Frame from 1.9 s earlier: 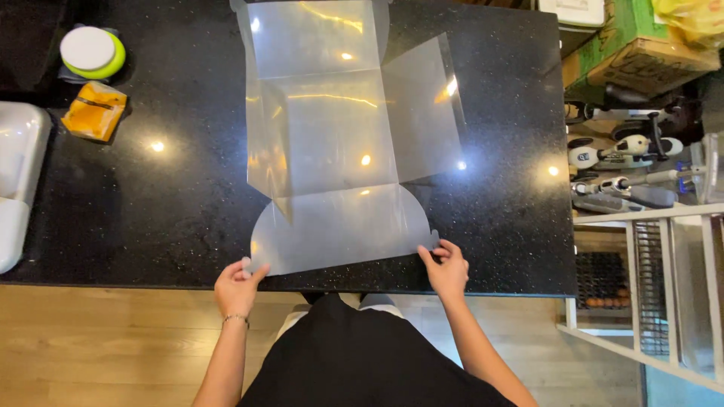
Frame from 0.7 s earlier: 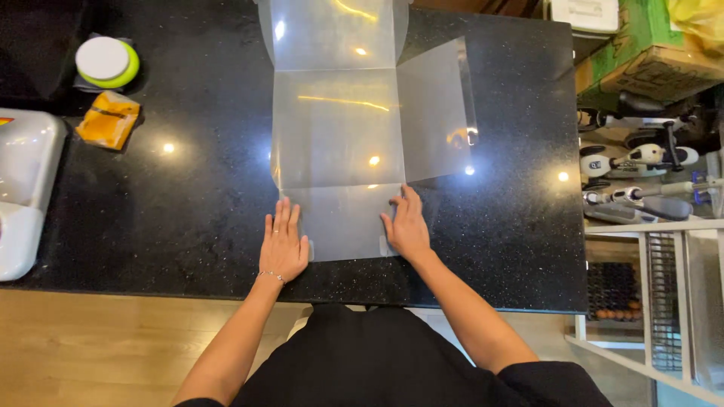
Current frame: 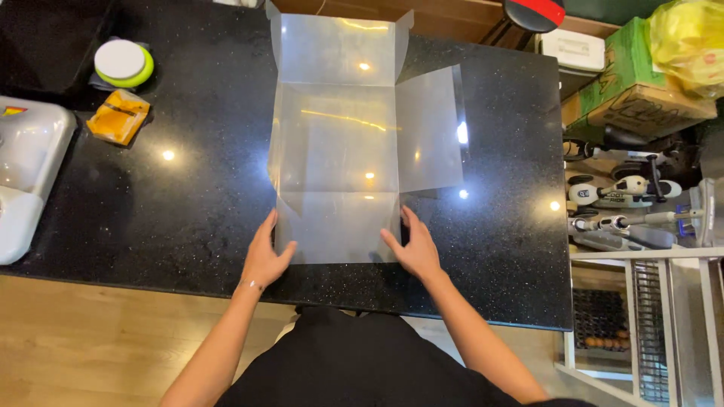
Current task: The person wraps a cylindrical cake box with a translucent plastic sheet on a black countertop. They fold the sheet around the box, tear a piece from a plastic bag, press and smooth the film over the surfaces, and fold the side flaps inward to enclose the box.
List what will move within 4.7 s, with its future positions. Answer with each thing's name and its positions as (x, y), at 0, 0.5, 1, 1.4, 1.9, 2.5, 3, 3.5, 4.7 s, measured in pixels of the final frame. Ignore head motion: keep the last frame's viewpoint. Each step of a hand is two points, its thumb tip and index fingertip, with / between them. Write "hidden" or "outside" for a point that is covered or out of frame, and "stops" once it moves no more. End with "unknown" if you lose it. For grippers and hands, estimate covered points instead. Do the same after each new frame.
clear plastic folding box sheet: (337, 138) (337, 141) (339, 140) (330, 149) (325, 152) (327, 155) (328, 153) (330, 151) (315, 154)
left hand: (293, 244)/(270, 213) (263, 242)/(250, 239) (368, 233)/(364, 223) (415, 188)/(403, 191) (413, 190)/(404, 190) (412, 191)/(406, 187) (408, 187)/(404, 183) (398, 183)/(390, 178) (388, 200)/(392, 183)
right hand: (383, 234)/(407, 208) (409, 239)/(411, 235) (452, 160)/(445, 164) (419, 174)/(411, 182) (420, 176)/(411, 184) (423, 179)/(413, 184) (413, 184)/(409, 182) (409, 187)/(415, 185) (383, 186)/(392, 170)

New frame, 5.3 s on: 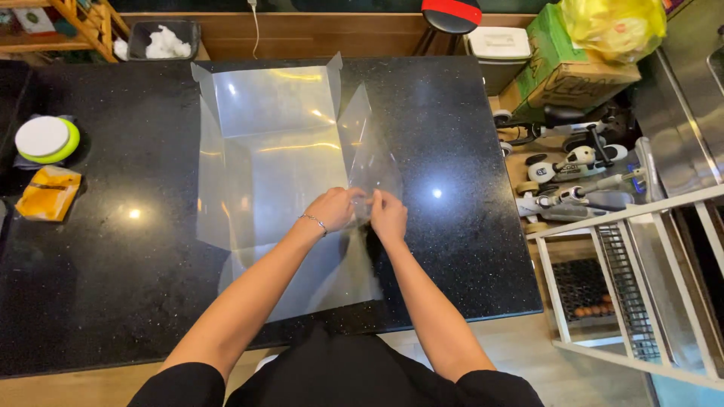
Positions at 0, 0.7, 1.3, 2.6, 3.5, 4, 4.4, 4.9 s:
clear plastic folding box sheet: (288, 187) (291, 191) (273, 193) (299, 184) (300, 180) (324, 173) (330, 180) (334, 183)
left hand: (350, 204)/(361, 193) (341, 194)/(336, 189) (344, 201)/(352, 189) (351, 216)/(360, 204) (360, 162)/(356, 150) (360, 180)/(366, 167) (324, 194)/(325, 188) (312, 200)/(314, 195)
right hand: (376, 191)/(374, 193) (383, 185)/(384, 210) (368, 174)/(357, 182) (373, 131)/(375, 124) (359, 150)/(372, 129) (365, 129)/(366, 125) (423, 103)/(412, 94) (415, 134)/(417, 131)

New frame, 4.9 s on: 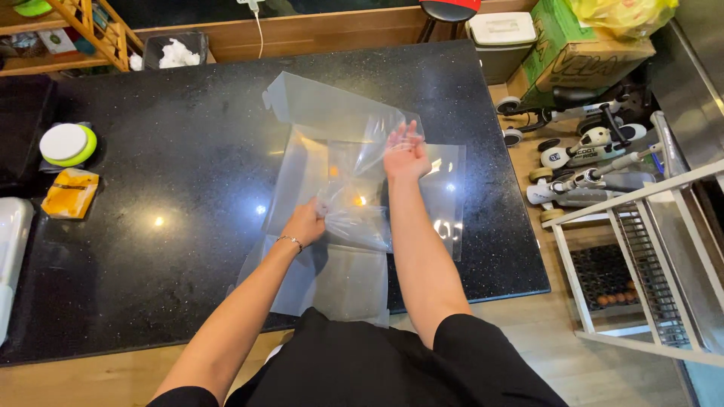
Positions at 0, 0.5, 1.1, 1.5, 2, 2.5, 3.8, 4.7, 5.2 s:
clear plastic folding box sheet: (342, 194) (343, 193) (339, 189) (340, 188) (342, 176) (340, 179) (314, 192) (319, 211) (318, 227)
thin clear protective film: (360, 192) (359, 188) (361, 185) (359, 183) (348, 178) (353, 178) (329, 186) (340, 208) (341, 219)
left hand: (321, 213)/(322, 207) (322, 212)/(322, 204) (325, 211)/(326, 208) (324, 214)/(326, 207) (321, 210)/(319, 211) (318, 214)/(320, 210) (313, 225)/(311, 232) (311, 239)/(312, 242) (315, 251)/(314, 250)
right hand: (419, 141)/(421, 138) (426, 167)/(421, 164) (426, 148)/(424, 149) (427, 151)/(427, 154) (418, 154)/(414, 154) (419, 155)/(416, 159) (401, 141)/(398, 136) (418, 143)/(412, 143) (402, 125)/(392, 121)

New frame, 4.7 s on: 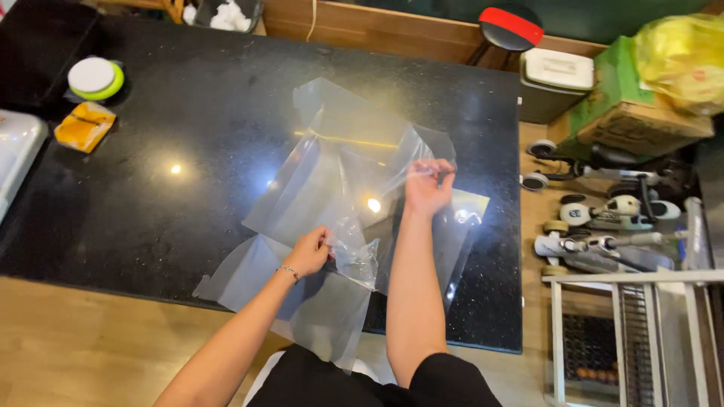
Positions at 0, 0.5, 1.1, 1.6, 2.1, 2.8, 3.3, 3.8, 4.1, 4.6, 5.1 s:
clear plastic folding box sheet: (343, 215) (338, 230) (361, 248) (352, 254) (343, 248) (351, 246) (349, 250) (352, 248) (356, 243) (347, 249) (349, 245)
thin clear protective film: (364, 217) (362, 228) (359, 246) (345, 243) (333, 241) (332, 238) (333, 241) (336, 244) (339, 236) (313, 242) (321, 250)
left hand: (329, 240)/(329, 243) (331, 253)/(330, 251) (380, 179)/(351, 157) (340, 186)/(344, 155) (310, 196)/(323, 179) (315, 208)/(319, 183) (313, 206)/(318, 185) (312, 210)/(319, 191) (305, 213)/(313, 203) (310, 198)/(302, 210) (314, 190)/(295, 201)
right hand: (454, 171)/(449, 171) (443, 150)/(434, 144) (367, 184)/(382, 157) (358, 153)/(351, 139) (304, 153)/(298, 125) (303, 130)/(305, 122) (308, 128)/(301, 119) (307, 129)/(305, 121) (341, 149)/(337, 150) (307, 216)/(304, 217) (325, 235)/(328, 237)

